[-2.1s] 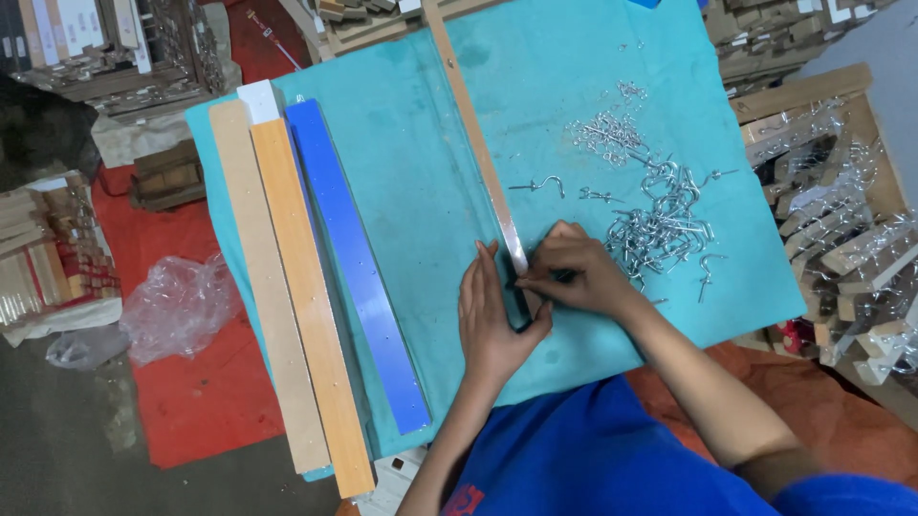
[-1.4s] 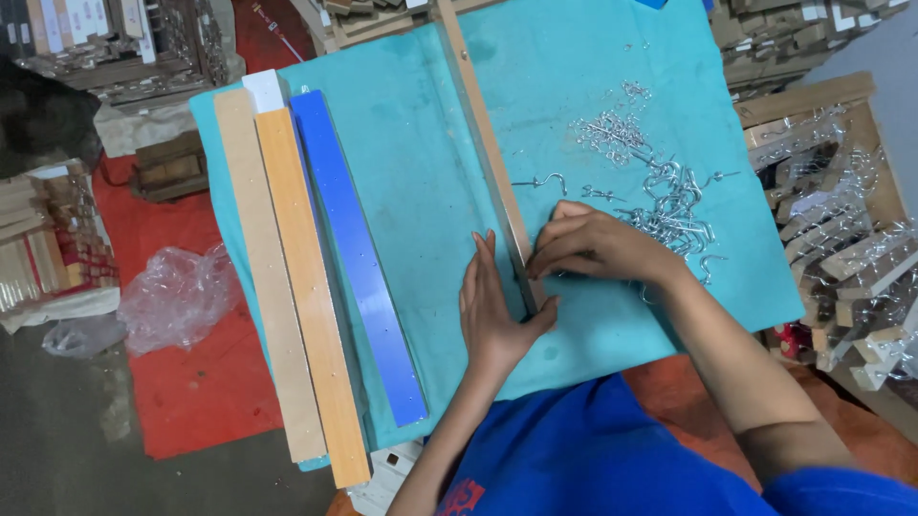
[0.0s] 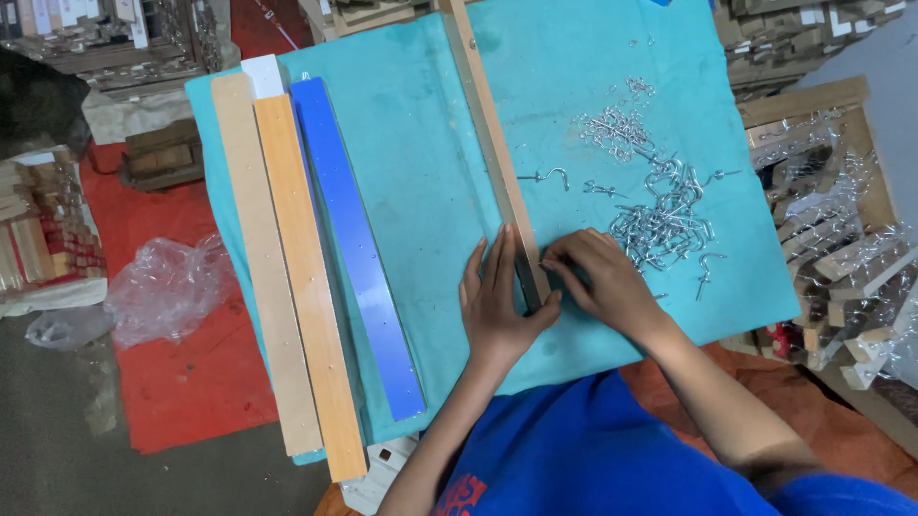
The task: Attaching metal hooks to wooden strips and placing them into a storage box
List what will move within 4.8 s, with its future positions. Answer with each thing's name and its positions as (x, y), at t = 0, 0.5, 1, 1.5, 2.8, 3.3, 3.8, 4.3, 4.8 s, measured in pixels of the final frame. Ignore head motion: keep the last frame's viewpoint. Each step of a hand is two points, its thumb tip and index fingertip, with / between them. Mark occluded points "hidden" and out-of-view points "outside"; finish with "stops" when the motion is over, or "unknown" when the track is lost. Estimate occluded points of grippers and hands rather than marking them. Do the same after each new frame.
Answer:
right hand: (547, 263)/(547, 258) (544, 261)/(551, 254) (547, 260)/(553, 257) (561, 266)/(546, 250) (552, 269)/(554, 272) (564, 267)/(564, 269) (575, 267)/(577, 264) (555, 271)/(568, 296) (566, 264)/(567, 266)

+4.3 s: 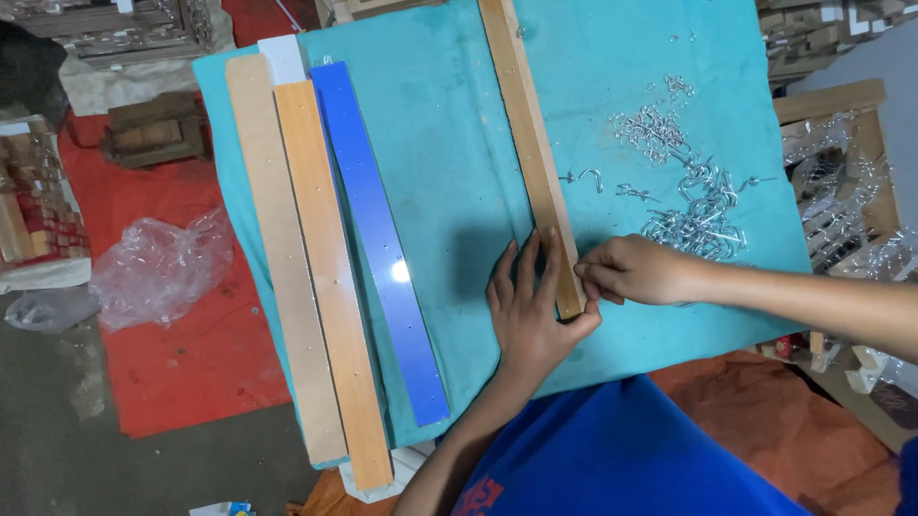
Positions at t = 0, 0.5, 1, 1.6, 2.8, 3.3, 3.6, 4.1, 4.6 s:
right hand: (585, 276)/(596, 301) (595, 268)/(596, 270) (595, 267)/(597, 269) (588, 282)/(595, 275) (594, 265)/(589, 269) (596, 267)/(586, 270) (570, 265)/(590, 290) (578, 268)/(576, 265) (576, 264)/(576, 266)

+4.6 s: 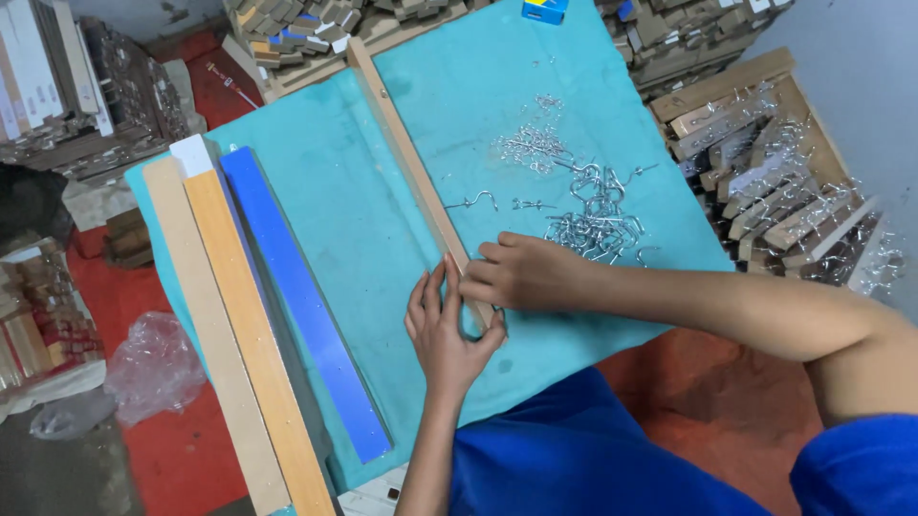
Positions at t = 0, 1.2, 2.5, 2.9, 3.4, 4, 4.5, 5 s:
orange-faced wooden strip: (422, 183) (403, 208) stops
metal double hook: (475, 199) (459, 215) (456, 266) hidden hidden hidden (436, 274) (436, 274)
metal double hook: hidden (516, 275) (516, 275) (516, 275) (516, 275) (516, 275) (516, 275) (499, 293)
left hand: (499, 320)/(450, 261) (500, 352)/(430, 276) (498, 353)/(428, 284) (498, 351)/(429, 282) (498, 351)/(429, 282) (498, 355)/(445, 293) (497, 354)/(432, 283) (497, 352)/(425, 281)
right hand: (478, 281)/(478, 282) (461, 222)/(468, 217) (472, 267)/(468, 264) (448, 269)/(461, 274) (463, 268)/(461, 260) (450, 280)/(453, 284) (453, 255)/(473, 247) (514, 302)/(503, 291)

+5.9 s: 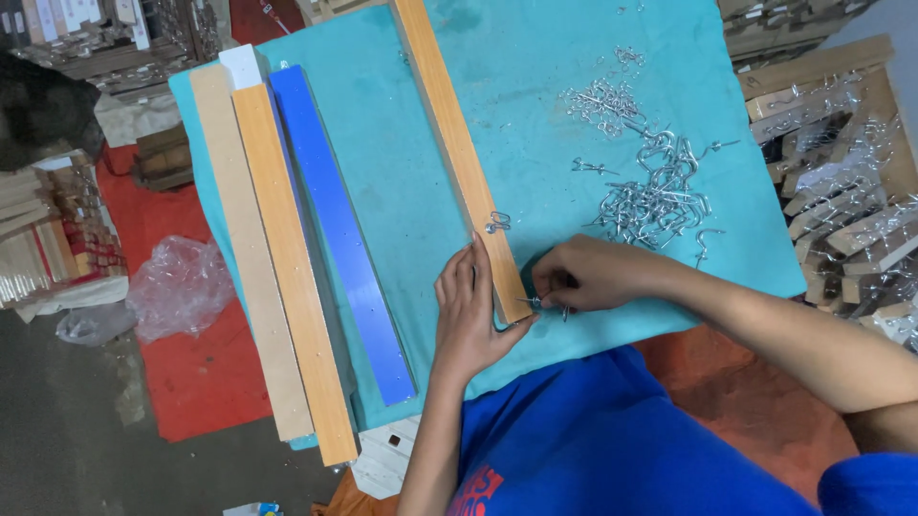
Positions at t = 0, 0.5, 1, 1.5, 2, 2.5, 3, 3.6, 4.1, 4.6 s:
metal double hook: (542, 301) (538, 298) hidden hidden hidden hidden (516, 333) stops
metal double hook: (590, 166) (590, 166) (590, 166) (590, 166) (590, 166) (590, 166) (590, 166) (563, 163) (475, 159) (479, 153)
left hand: (536, 317)/(475, 232) (535, 318)/(476, 233) (527, 319)/(474, 235) (522, 323)/(473, 237) (491, 320)/(469, 235) (538, 321)/(476, 235) (529, 334)/(472, 248) (550, 330)/(457, 217) (541, 309)/(470, 215) (537, 307)/(469, 213)
right hand: (543, 308)/(549, 306) (543, 304)/(548, 302) (536, 301)/(539, 309) (531, 300)/(540, 314) (519, 316)/(539, 328) (519, 302)/(519, 295) (567, 233)/(580, 231) (574, 176)/(564, 143) (476, 150)/(473, 142) (484, 152)/(478, 156)

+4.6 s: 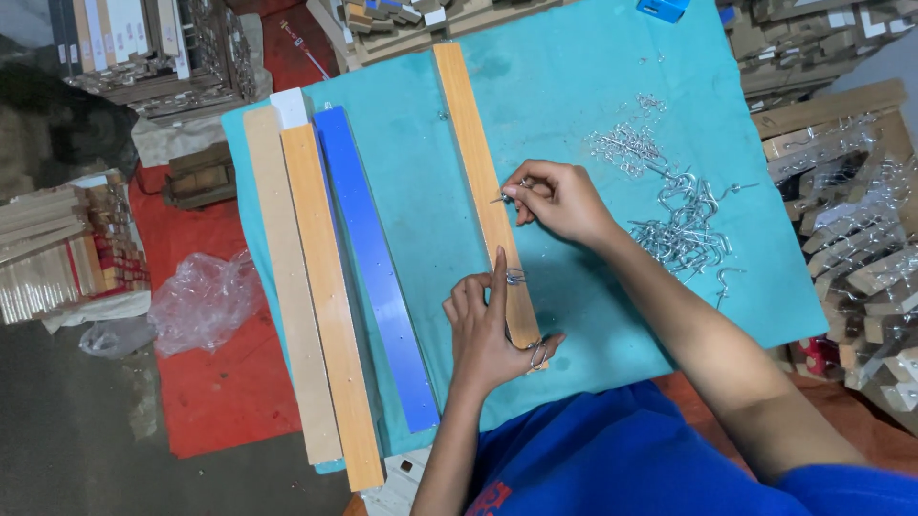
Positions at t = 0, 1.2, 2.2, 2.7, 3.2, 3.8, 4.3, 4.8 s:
orange-faced wooden strip: (489, 205) (495, 216) (505, 224) (503, 224) (502, 225) (503, 227) stops
metal double hook: hidden hidden (540, 168) (503, 135) hidden hidden (500, 130) (500, 130)
left hand: (563, 340)/(500, 248) (562, 350)/(504, 257) (569, 372)/(518, 272) (572, 370)/(483, 268) (564, 364)/(493, 269) stops
right hand: (513, 190)/(508, 194) (520, 215)/(518, 178) (544, 159)/(534, 154) (505, 130)/(506, 132) (489, 133)/(502, 141) (508, 139)/(495, 147) (525, 127)/(532, 103) (668, 215)/(675, 198)

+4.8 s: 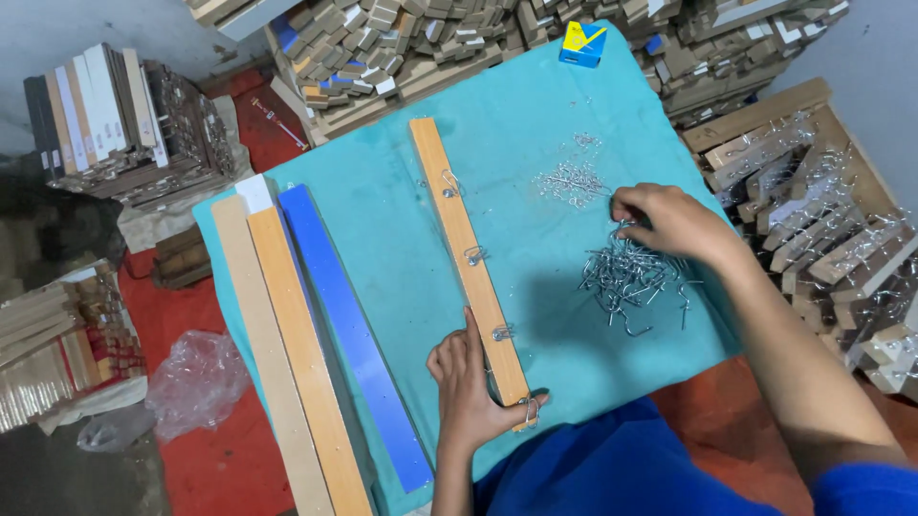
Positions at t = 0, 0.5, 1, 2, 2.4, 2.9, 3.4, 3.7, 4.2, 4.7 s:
orange-faced wooden strip: (470, 271) (472, 273) (468, 276) (470, 272) (470, 271) (470, 258) (601, 262) (700, 324) (833, 402) outside
metal double hook: (502, 333) (502, 333) (502, 333) (502, 333) (502, 333) (502, 333) (558, 361) (620, 402) (736, 432) (900, 279)
metal double hook: (531, 410) (531, 410) (531, 410) (531, 410) (531, 410) (531, 410) (518, 432) (559, 458) (652, 450) hidden
metal double hook: (475, 257) (475, 257) (475, 257) (475, 257) (475, 257) (475, 257) (617, 276) (714, 342) (863, 417) outside
metal double hook: (450, 185) (450, 185) (450, 185) (450, 185) (450, 185) (450, 185) (654, 184) (784, 266) outside outside
metal double hook: (625, 222) (582, 224) (455, 138) (445, 116) (446, 111) (448, 105) (750, 103) outside outside outside
left hand: (551, 399)/(465, 312) (553, 400)/(464, 314) (551, 403)/(463, 314) (549, 400)/(466, 308) (547, 395)/(468, 309) (517, 380)/(454, 309) (533, 417)/(476, 329) (586, 468)/(538, 368) (699, 455)/(672, 399) (865, 289)/(845, 262)
right hand: (622, 238)/(624, 222) (589, 224)/(587, 214) (448, 129)/(451, 122) (431, 138)/(434, 134) (425, 141)/(440, 133) (447, 111)/(456, 124) (680, 179)/(697, 122) (808, 270)/(848, 232) outside outside

